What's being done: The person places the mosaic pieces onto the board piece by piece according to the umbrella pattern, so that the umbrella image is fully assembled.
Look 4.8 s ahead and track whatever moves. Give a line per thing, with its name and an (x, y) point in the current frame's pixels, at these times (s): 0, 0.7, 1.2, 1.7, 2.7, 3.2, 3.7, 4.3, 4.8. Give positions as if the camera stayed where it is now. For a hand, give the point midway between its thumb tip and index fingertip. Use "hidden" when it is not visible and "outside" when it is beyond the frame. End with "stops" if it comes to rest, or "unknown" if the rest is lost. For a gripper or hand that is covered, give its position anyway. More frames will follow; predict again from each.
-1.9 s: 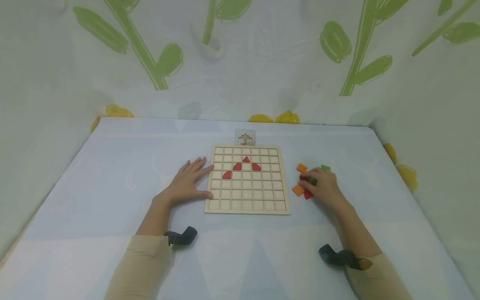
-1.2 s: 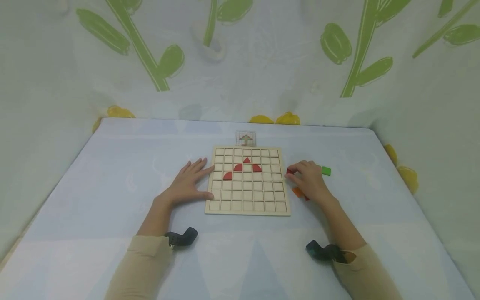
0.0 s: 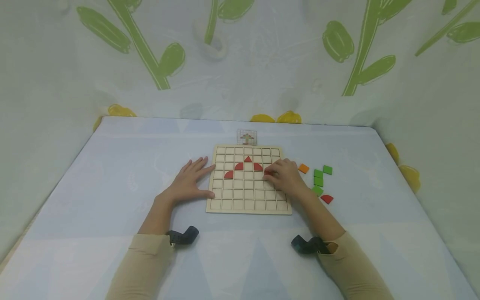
red quarter-circle mosaic piece: (310, 195) (310, 195) (310, 195) (310, 195) (310, 195) (310, 196) (309, 196) (300, 194) (283, 193)
right hand: (263, 175) (263, 175) (269, 177) (277, 181) (304, 193) (306, 198) (309, 199) (300, 198) (282, 197)

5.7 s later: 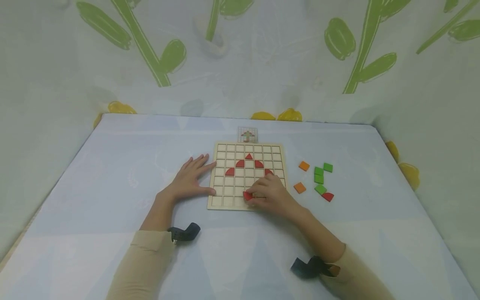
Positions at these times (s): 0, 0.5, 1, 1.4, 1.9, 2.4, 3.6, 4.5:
red quarter-circle mosaic piece: (247, 196) (239, 200) stops
right hand: (245, 200) (237, 203) (236, 204) (237, 205) (239, 204) (240, 204) (255, 201) (289, 196)

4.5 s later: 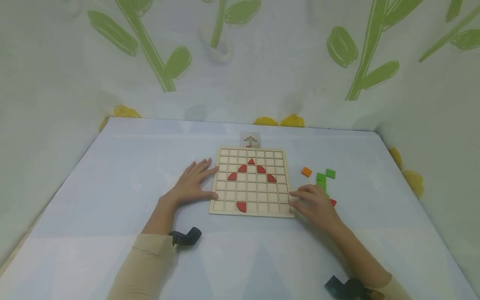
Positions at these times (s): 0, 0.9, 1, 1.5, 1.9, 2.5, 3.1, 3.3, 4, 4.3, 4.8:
red quarter-circle mosaic piece: (333, 203) (330, 203) (330, 203) (329, 205) (326, 207) (320, 209) (314, 212) (311, 210) (297, 207) (286, 205) (269, 202)
right hand: (290, 201) (328, 209) (329, 210) (329, 210) (329, 210) (322, 212) (311, 213) (308, 212) (292, 209) (281, 207) (263, 205)

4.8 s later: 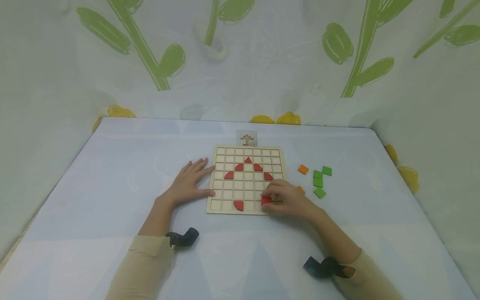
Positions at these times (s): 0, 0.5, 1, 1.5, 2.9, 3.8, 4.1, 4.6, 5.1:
red quarter-circle mosaic piece: (266, 201) (253, 204) (249, 205) stops
orange square mosaic piece: (301, 190) (301, 190) (301, 190) (301, 190) hidden (299, 192) (298, 193) (297, 193) (290, 186)
right hand: (261, 204) (247, 208) (244, 209) (244, 209) (265, 201) (296, 194) (297, 194) (296, 193) (288, 188)

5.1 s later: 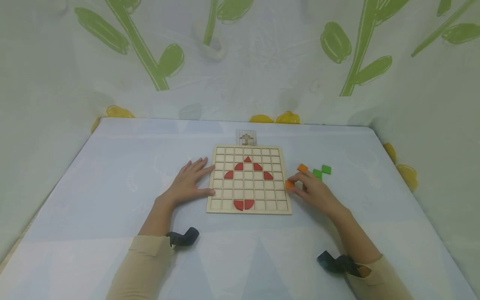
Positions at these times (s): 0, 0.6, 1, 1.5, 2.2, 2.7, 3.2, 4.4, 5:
orange square mosaic piece: (289, 185) (272, 176) (262, 174) (250, 173) stops
right hand: (287, 187) (269, 179) (259, 175) (246, 173) (245, 176) (250, 174) (260, 171) (297, 169) (302, 169)

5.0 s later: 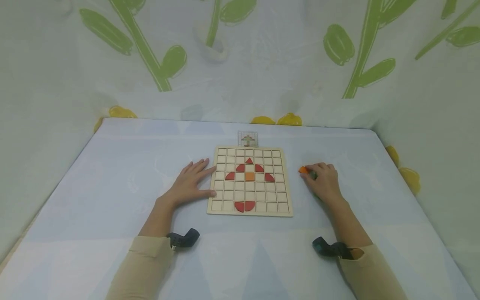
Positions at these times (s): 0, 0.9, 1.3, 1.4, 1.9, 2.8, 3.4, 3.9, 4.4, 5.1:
orange square mosaic piece: (303, 170) (291, 172) (281, 173) (279, 173) (267, 176) (250, 192) stops
right hand: (303, 171) (291, 173) (280, 174) (278, 175) (266, 178) (247, 194) (247, 197) (254, 193) (270, 185) (297, 183)

